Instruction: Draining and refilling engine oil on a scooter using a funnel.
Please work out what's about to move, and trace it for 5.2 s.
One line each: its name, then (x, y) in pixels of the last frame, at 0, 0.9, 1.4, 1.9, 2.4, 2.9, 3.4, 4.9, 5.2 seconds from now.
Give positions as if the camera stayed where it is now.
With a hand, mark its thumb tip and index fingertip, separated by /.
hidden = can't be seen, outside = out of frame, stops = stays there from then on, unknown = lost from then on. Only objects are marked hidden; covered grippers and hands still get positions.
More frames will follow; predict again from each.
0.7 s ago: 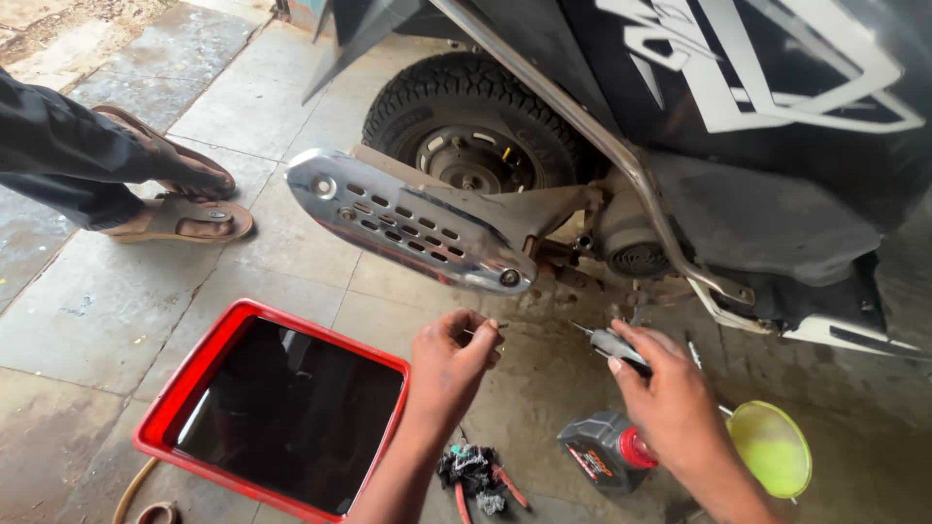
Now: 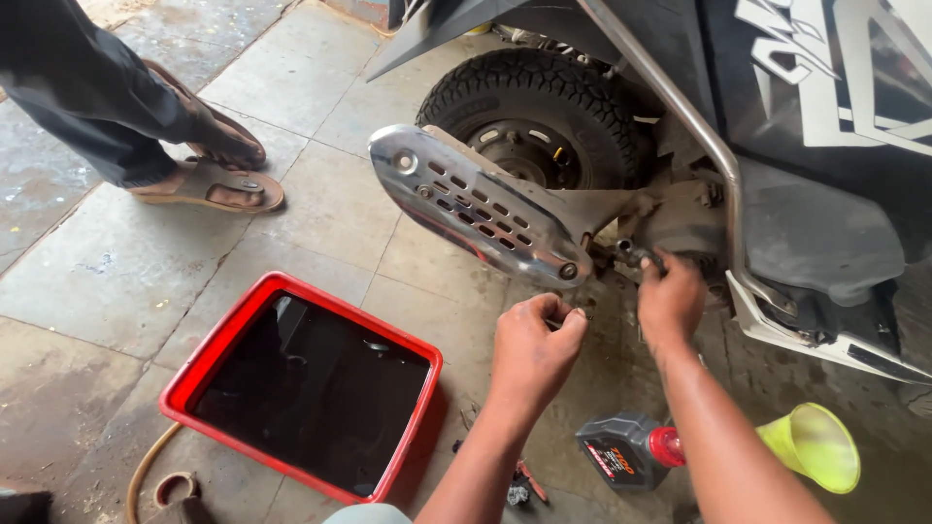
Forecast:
grey oil dipstick: (642, 258) (628, 238) (629, 248) (620, 259) (621, 253) (615, 250) (614, 261) stops
left hand: (578, 311)/(568, 325) (574, 300)/(573, 313) (570, 300)/(567, 312) (563, 301)/(560, 311) (564, 300)/(556, 313) (567, 306)/(559, 321) stops
right hand: (644, 263)/(656, 251) (615, 251)/(617, 247) (619, 245)/(629, 244) (621, 242)/(621, 253) (620, 244)/(629, 261) (614, 247)/(623, 258) (621, 245)/(631, 261) (617, 260)/(627, 252) (614, 243)/(627, 260)

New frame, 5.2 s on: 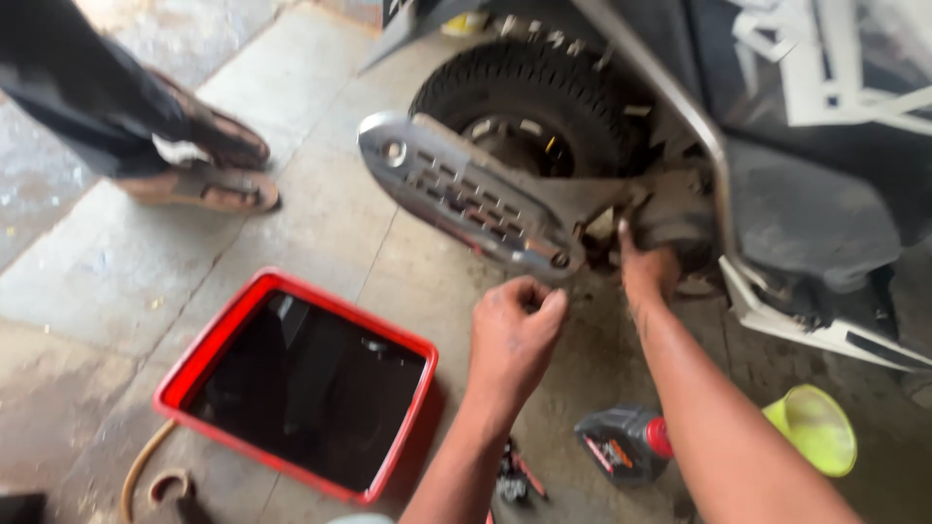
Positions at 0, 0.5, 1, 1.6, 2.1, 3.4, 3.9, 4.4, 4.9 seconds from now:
grey oil dipstick: (615, 249) (612, 257) (623, 245) (621, 240) (630, 246) (642, 289) (638, 287) (627, 286) (608, 306)
small thin metal pin: hidden (527, 311) (524, 312) (519, 315) (514, 315) (518, 277) (517, 278) (512, 279) hidden
left hand: (557, 293)/(551, 306) (555, 294)/(553, 320) (551, 298)/(550, 321) (545, 299)/(544, 322) (542, 299)/(539, 324) (500, 275)/(517, 287) (500, 277)/(520, 289) (496, 279)/(508, 301) (505, 330)/(503, 337)
right hand: (616, 232)/(629, 249) (611, 234)/(619, 235) (608, 240)/(620, 236) (612, 242)/(624, 234) (627, 247)/(634, 242) (704, 279)/(698, 270) (698, 285)/(700, 269) (683, 299)/(680, 277) (651, 304)/(647, 290)

